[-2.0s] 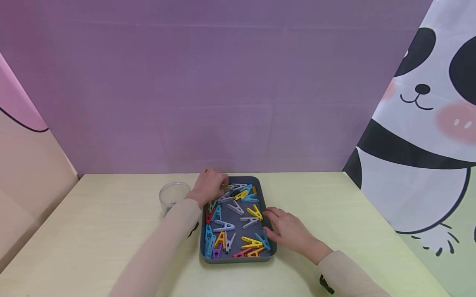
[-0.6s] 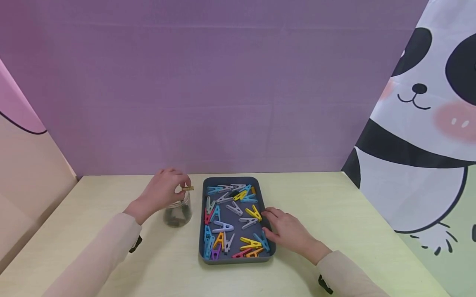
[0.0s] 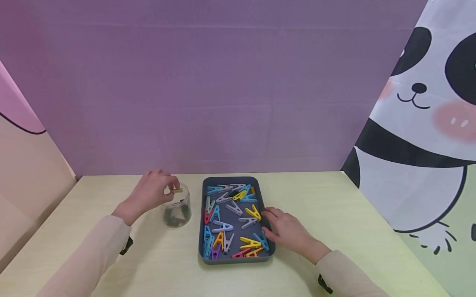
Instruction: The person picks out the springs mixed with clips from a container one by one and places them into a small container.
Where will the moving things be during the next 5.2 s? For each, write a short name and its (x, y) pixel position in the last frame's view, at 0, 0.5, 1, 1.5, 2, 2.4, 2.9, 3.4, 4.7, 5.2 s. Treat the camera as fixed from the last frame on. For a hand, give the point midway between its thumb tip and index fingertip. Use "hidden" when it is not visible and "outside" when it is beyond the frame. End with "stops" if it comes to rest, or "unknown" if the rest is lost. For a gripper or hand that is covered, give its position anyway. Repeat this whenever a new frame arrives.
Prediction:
left hand: (187, 190) (190, 194) (195, 195) (195, 194) (200, 189) (211, 190) (222, 193) (225, 193) (223, 189) (222, 191)

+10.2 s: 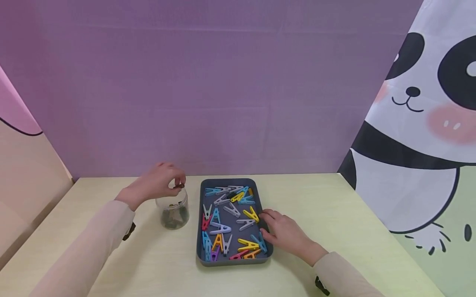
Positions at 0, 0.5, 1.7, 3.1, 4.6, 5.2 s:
left hand: (193, 187) (188, 193) (191, 190) (228, 196) (242, 190) (241, 194)

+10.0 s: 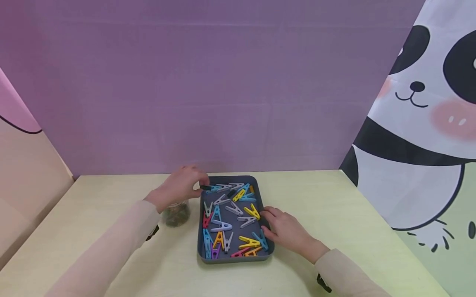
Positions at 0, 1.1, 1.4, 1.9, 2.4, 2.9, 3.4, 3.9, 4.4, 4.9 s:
small black spring: (205, 187) (176, 194) (172, 197) hidden hidden hidden hidden hidden hidden hidden
left hand: (216, 189) (187, 194) (185, 194) (186, 194) (193, 189) (210, 187) (228, 190) (239, 195) (241, 192) (242, 191)

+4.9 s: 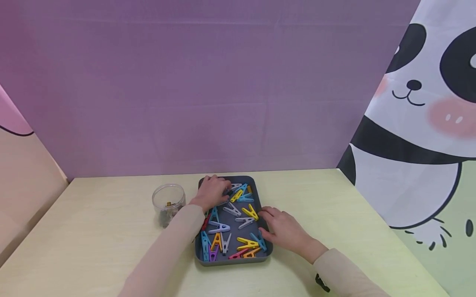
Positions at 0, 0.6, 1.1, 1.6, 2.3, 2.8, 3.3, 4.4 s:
small black spring: (228, 195) (228, 195) (228, 195) (229, 194) (228, 194) (226, 193) (225, 189) (195, 190)
left hand: (239, 191) (239, 192) (240, 192) (240, 193) (239, 193) (236, 191) (235, 189) (207, 190)

